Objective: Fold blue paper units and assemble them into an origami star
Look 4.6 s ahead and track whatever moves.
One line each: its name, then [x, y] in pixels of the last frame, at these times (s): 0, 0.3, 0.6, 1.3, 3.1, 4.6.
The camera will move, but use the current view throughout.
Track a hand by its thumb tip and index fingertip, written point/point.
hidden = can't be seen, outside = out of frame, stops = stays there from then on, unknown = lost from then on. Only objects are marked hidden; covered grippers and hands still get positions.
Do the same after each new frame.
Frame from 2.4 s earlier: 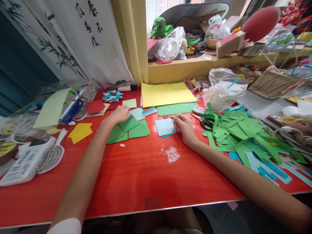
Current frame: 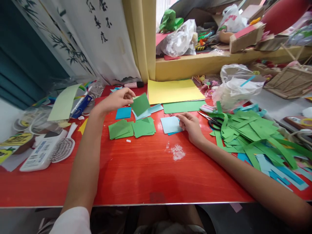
single green paper square: [140, 105] [141, 123] stops
stack of bright blue paper squares: [124, 113] [124, 113] [124, 113] [122, 113] [118, 117] [113, 115]
left hand: [134, 102]/[136, 99] [134, 117]/[134, 115] [132, 115]/[128, 108] [123, 115]/[121, 109] [128, 112]/[124, 110] [138, 112]/[136, 105]

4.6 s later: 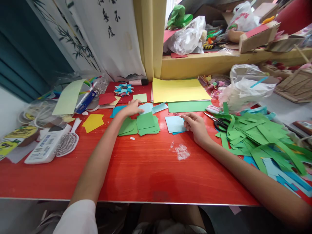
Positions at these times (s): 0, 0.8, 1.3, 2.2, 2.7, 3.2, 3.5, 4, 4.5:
stack of bright blue paper squares: [117, 112] [133, 108] [144, 106] [143, 88] [182, 110] [184, 114] [183, 117] [184, 118] [132, 96]
stack of light blue paper squares: [146, 108] [146, 108] [146, 108] [149, 95] [180, 124] hidden hidden hidden hidden
right hand: [183, 116]/[183, 119] [182, 116]/[182, 120] [183, 116]/[182, 119] [184, 114]/[184, 116] [187, 114]/[187, 113] [186, 118]/[193, 104] [186, 119]/[192, 105] [186, 119]/[189, 109] [185, 117]/[191, 109]

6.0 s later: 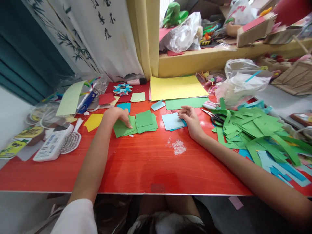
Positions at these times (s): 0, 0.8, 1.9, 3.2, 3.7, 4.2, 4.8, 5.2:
stack of green paper squares: [125, 127] [174, 115] [180, 114] [180, 114] [158, 94] [139, 106] stops
left hand: [133, 128]/[128, 118] [164, 114]/[165, 111] [171, 117]/[179, 105] [174, 118]/[174, 100] [153, 97]/[155, 89] [136, 107]/[133, 98] [146, 117]/[147, 110] [149, 127]/[146, 117]
right hand: [180, 115]/[183, 108] [172, 121]/[173, 112] [182, 115]/[185, 108] [183, 115]/[188, 107] [180, 113]/[187, 105] [179, 114]/[184, 107] stops

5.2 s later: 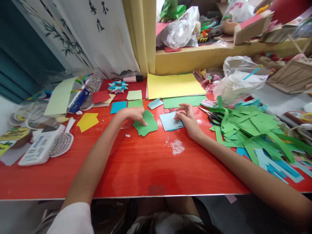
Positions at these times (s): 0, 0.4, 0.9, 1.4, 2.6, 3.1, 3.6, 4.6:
stack of green paper squares: [146, 124] [148, 119] [171, 108] [173, 111] [166, 107] [129, 109] [99, 111] [99, 111]
light blue paper square: [170, 121] [170, 121] [170, 121] [170, 121] [170, 121] [170, 121] [170, 121] [179, 121]
left hand: [147, 126]/[143, 116] [147, 120]/[151, 111] [167, 108]/[169, 96] [167, 117]/[170, 100] [161, 110]/[162, 105] unknown
right hand: [177, 113]/[180, 107] [175, 114]/[180, 106] [174, 114]/[174, 106] [175, 114]/[178, 105] [189, 105]/[180, 108] [188, 105]/[183, 107] [190, 105]/[184, 109] [191, 104]/[186, 110]

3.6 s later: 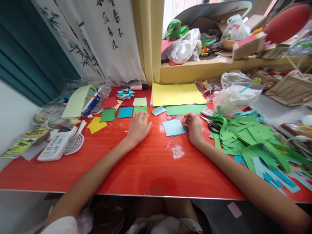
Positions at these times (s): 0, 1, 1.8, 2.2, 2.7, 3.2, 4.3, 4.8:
light blue paper square: [173, 127] [179, 128] [181, 130] [178, 121] [179, 118] [174, 118] stops
left hand: [149, 121]/[147, 115] [173, 128]/[173, 123] [181, 135]/[178, 123] [172, 122]/[175, 120] [176, 125]/[178, 124] [173, 121]/[168, 113] [174, 122]/[171, 117] [174, 122]/[170, 117]
right hand: [191, 114]/[185, 117] [191, 113]/[187, 119] [190, 114]/[186, 119] [191, 114]/[186, 118] [182, 117]/[179, 119] [176, 120]/[174, 121] [177, 119]/[176, 123] [178, 119]/[176, 124]

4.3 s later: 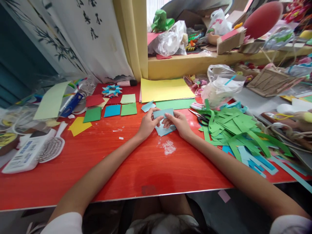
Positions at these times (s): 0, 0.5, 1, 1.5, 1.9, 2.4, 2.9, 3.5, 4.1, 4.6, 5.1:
light blue paper square: [163, 114] [163, 114] [163, 114] [163, 115] [163, 121] [165, 122] [165, 122] [165, 122] [165, 122] [164, 124] [163, 126]
left hand: [163, 117]/[160, 112] [163, 117]/[160, 112] [164, 117]/[160, 113] [162, 117]/[161, 115] [162, 115]/[160, 118] stops
right hand: [166, 114]/[165, 118] [167, 113]/[166, 119] [166, 113]/[166, 119] [165, 115]/[165, 119] [164, 116]/[167, 121] [165, 115]/[169, 120] [167, 112]/[168, 118] [167, 113]/[168, 119] [166, 113]/[169, 120] [165, 114]/[169, 120] [162, 118]/[169, 124]

